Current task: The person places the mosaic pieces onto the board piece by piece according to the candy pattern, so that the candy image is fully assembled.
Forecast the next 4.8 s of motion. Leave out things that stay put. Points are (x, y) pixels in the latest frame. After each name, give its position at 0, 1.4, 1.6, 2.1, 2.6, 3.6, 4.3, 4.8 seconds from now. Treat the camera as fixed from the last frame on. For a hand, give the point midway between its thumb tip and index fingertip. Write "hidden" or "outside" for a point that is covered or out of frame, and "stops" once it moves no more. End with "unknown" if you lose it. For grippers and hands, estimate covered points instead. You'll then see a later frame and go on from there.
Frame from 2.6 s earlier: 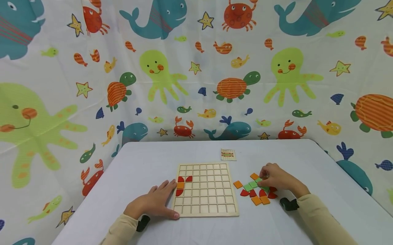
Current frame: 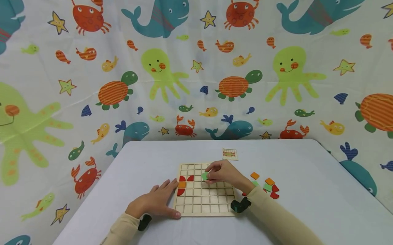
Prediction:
light green square tile: (205, 176) (188, 183) (188, 182) (188, 183) (188, 183) (190, 187) stops
right hand: (203, 175) (186, 182) (185, 182) (186, 183) (186, 179) (232, 165) (265, 171) (275, 188)

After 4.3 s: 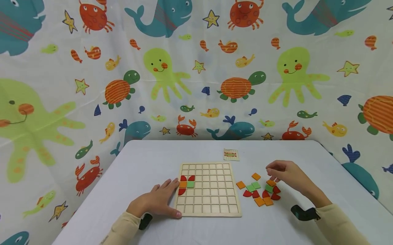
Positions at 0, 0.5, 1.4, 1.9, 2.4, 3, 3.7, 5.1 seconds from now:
red quarter-circle tile: (276, 190) (276, 190) (277, 188) (281, 180) (267, 178) (245, 180) (221, 185) (191, 189)
right hand: (264, 171) (274, 188) (275, 191) (277, 180) (264, 177) (240, 181) (216, 185) (189, 189)

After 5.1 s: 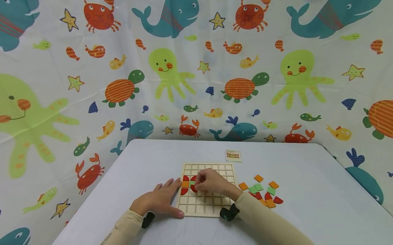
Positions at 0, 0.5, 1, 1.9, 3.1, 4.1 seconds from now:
right hand: (192, 188) (191, 190) (191, 191) (207, 180) (251, 172) (251, 173)

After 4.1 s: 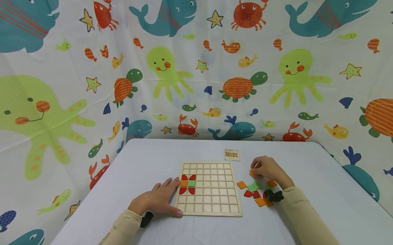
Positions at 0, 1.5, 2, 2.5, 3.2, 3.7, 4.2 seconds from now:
orange square tile: (254, 174) (211, 171) (203, 174) (200, 176) stops
right hand: (249, 172) (208, 170) (200, 173) (197, 175) (196, 177) (198, 175) (213, 171)

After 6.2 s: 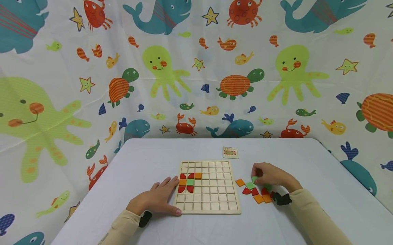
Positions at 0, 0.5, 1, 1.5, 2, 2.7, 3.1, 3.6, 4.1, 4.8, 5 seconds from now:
light green square tile: (255, 180) (251, 173) (242, 173) (230, 176) (218, 178) (203, 179) (200, 180) (199, 181) stops
right hand: (251, 181) (246, 172) (237, 171) (226, 174) (215, 176) (200, 177) (197, 178) stops

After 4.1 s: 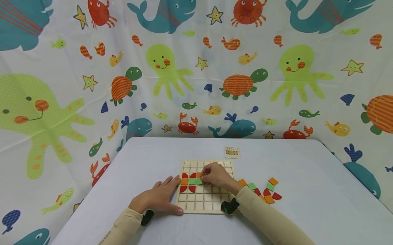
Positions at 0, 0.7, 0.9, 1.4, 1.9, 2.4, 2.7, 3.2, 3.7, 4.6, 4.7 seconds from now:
right hand: (197, 180) (197, 180) (197, 180) (205, 179) (227, 173) (252, 171) (262, 175) (269, 180) (271, 183) (268, 183) (267, 183)

